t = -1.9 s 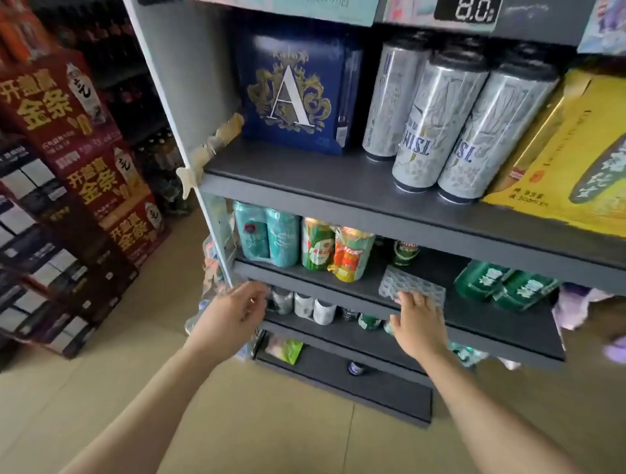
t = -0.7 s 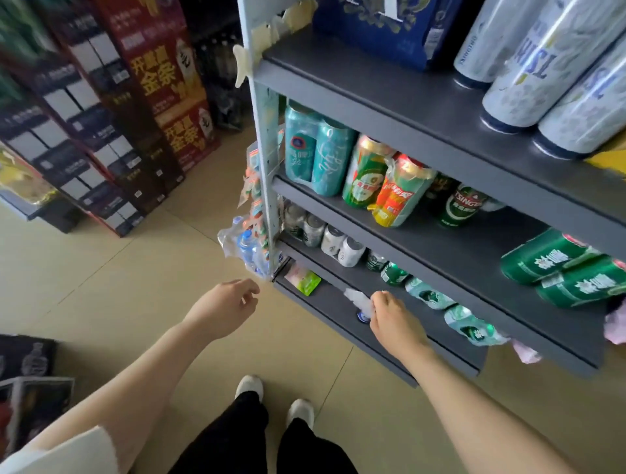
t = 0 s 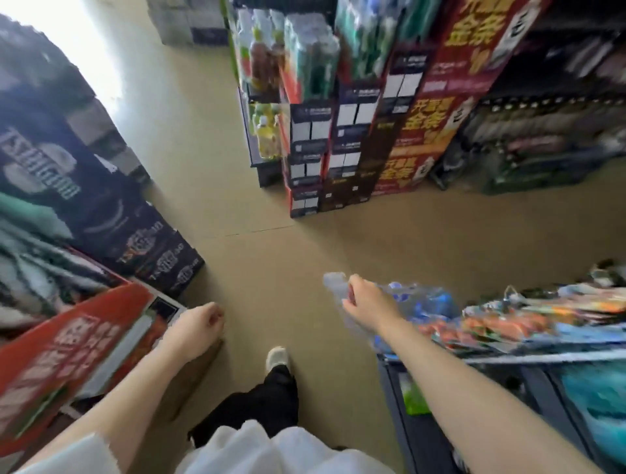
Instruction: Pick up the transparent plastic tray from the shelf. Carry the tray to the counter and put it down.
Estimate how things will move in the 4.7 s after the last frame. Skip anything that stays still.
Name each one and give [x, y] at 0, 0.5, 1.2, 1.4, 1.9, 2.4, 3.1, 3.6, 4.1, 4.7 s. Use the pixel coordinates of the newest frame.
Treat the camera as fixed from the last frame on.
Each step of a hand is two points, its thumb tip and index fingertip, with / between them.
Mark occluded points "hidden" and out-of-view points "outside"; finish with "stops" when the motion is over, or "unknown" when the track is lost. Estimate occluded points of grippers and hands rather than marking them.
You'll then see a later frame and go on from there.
transparent plastic tray: [344, 298] [330, 173] [182, 31] [161, 13] outside outside outside outside outside outside
left hand: [221, 316]/[224, 314] [224, 140]/[226, 139] [125, 64]/[127, 69] [96, 22]/[98, 26] outside outside outside outside outside outside
right hand: [348, 298]/[352, 297] [328, 165]/[330, 165] [180, 30]/[183, 26] [159, 10]/[162, 8] outside outside outside outside outside outside

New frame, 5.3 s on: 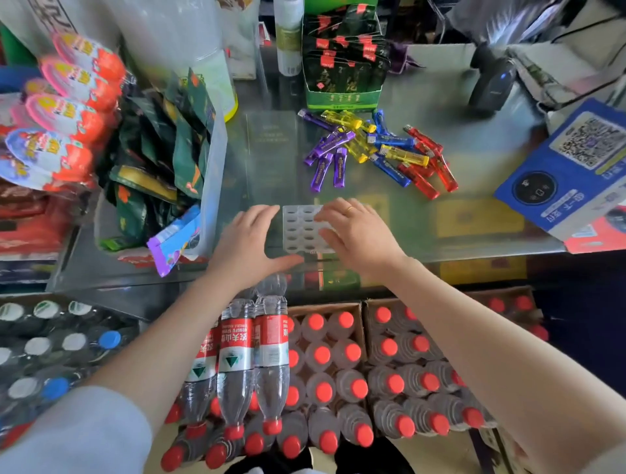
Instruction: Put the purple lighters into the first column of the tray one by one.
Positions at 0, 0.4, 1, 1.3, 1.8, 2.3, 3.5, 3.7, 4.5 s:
transparent plastic tray: [318, 229] [326, 228] [327, 231] [325, 233] [323, 232] [326, 235] [328, 233] stops
purple lighter: [339, 168] [339, 170] [325, 174] [289, 192] [283, 190] stops
purple lighter: [321, 172] [321, 172] [321, 172] [321, 172] [321, 172] hidden [301, 209] [299, 206] [292, 207]
left hand: [301, 258]/[275, 204] [317, 248]/[292, 197] [312, 261]/[293, 201] [308, 257]/[289, 212] stops
right hand: [324, 223]/[320, 216] [338, 160]/[349, 165] [320, 187]/[322, 181] [291, 205]/[290, 195] [310, 208]/[299, 201] [343, 184]/[338, 177] [296, 219]/[298, 204] [297, 213]/[306, 198] [289, 218]/[299, 212]

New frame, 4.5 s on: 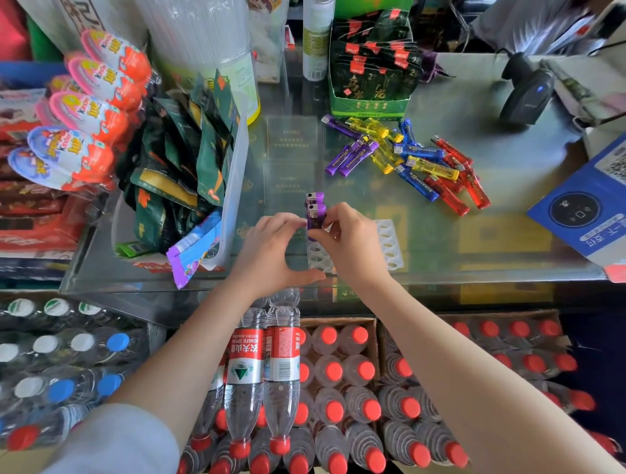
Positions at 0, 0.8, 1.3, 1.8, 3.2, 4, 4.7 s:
transparent plastic tray: [353, 246] [344, 239] [340, 239] [345, 237] stops
purple lighter: [316, 219] [304, 208] stops
purple lighter: [359, 157] [359, 155] [336, 201] [314, 220] [311, 197] stops
purple lighter: [343, 156] [343, 156] [343, 156] [343, 156] [343, 152] [326, 215] [324, 229]
left hand: [327, 271]/[309, 223] [317, 262]/[298, 219] stops
right hand: [310, 230]/[321, 224] [354, 170]/[355, 174] [337, 217]/[337, 202] [308, 234]/[316, 227] [329, 159]/[333, 163] [320, 228]/[321, 218] [308, 240]/[317, 233]

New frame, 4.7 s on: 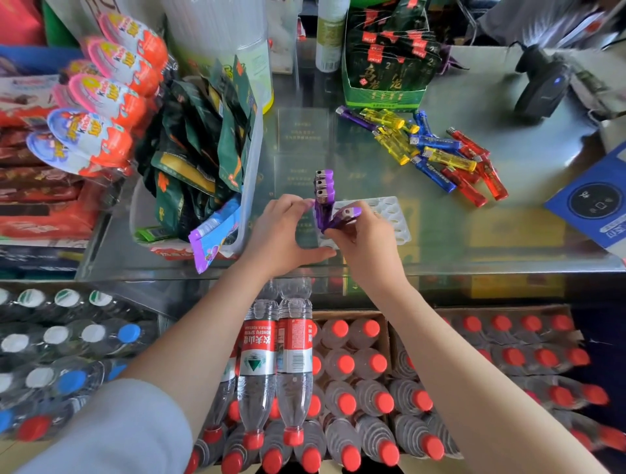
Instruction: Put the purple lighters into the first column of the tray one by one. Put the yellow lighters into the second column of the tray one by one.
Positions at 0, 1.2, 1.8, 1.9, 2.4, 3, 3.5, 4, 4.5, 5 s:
transparent plastic tray: [362, 224] [362, 195] [360, 196] [361, 196] [364, 205] [375, 213] [370, 215] [395, 216] stops
purple lighter: [341, 218] [341, 203] stops
purple lighter: [356, 118] [356, 118] [335, 145] [348, 129] [366, 198] [349, 220] stops
yellow lighter: [402, 143] [402, 143] [402, 143] [402, 143] [402, 143] [402, 143] [402, 143] [402, 143] [399, 140] [393, 172]
left hand: [334, 250]/[313, 206] [341, 219]/[314, 192] [340, 220]/[313, 194] [341, 220]/[313, 193] [348, 230]/[319, 195] [348, 238]/[322, 197] [352, 241]/[331, 205] [369, 238]/[345, 199] stops
right hand: [326, 229]/[336, 222] [367, 139]/[366, 124] [341, 144]/[339, 135] [348, 133]/[348, 124] [364, 201]/[369, 193] [347, 227]/[354, 222] [357, 219]/[370, 201] [435, 174]/[429, 165] [408, 152]/[402, 144] [377, 189]/[381, 185]

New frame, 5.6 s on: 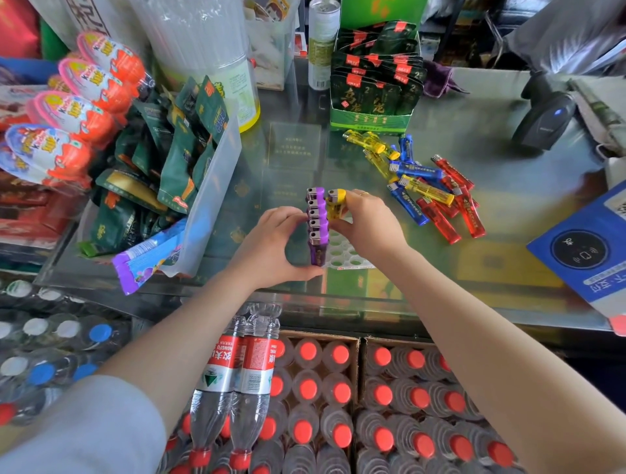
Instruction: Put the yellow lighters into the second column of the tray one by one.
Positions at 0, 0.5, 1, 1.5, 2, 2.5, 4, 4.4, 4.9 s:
yellow lighter: [426, 191] [426, 191] [405, 186] [390, 200] [355, 214] [346, 210] [332, 202] stops
yellow lighter: [379, 166] [379, 166] [379, 166] [379, 166] [379, 166] [379, 166] [359, 173] [362, 217] [343, 226]
right hand: [326, 220]/[335, 211] [380, 201]/[368, 196] [427, 193]/[420, 184] [400, 205]/[406, 209] [342, 222]/[350, 225] [337, 215]/[349, 217] [379, 184]/[379, 186] [347, 231]/[352, 229] [338, 232]/[345, 228]

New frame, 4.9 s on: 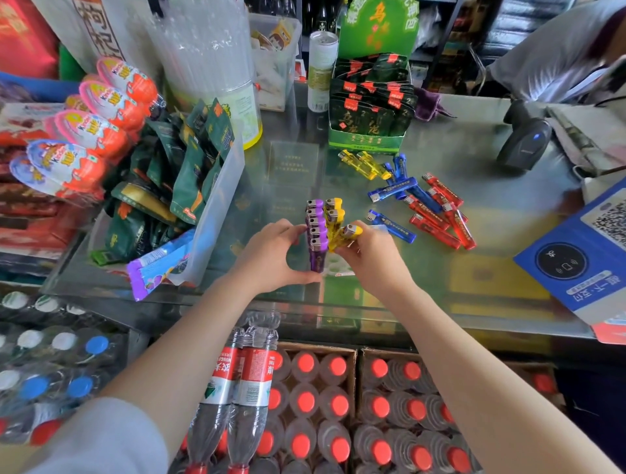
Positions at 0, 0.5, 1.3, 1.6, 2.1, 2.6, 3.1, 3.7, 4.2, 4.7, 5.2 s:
yellow lighter: [343, 237] [338, 235] [329, 223] stops
yellow lighter: [375, 165] [375, 165] [369, 158] [345, 174] [364, 231] [344, 236] [324, 248] [320, 238] stops
yellow lighter: [357, 164] [357, 164] [357, 164] [357, 164] [357, 164] [357, 164] [357, 164] [321, 176] [320, 183] [353, 219] [321, 247]
left hand: [327, 277]/[311, 239] [325, 276]/[319, 227] [326, 269]/[317, 227] [325, 269]/[317, 225] [324, 270]/[316, 223] [326, 271]/[318, 229] [312, 276]/[302, 236] [307, 272]/[300, 232] stops
right hand: [338, 244]/[343, 240] [334, 248]/[346, 245] [386, 171]/[380, 167] [362, 181]/[357, 173] [354, 246]/[361, 245] [338, 250]/[341, 246] [326, 254]/[334, 250] [349, 186]/[341, 185] [341, 192]/[337, 187] [338, 238]/[342, 234] [316, 262]/[330, 256]

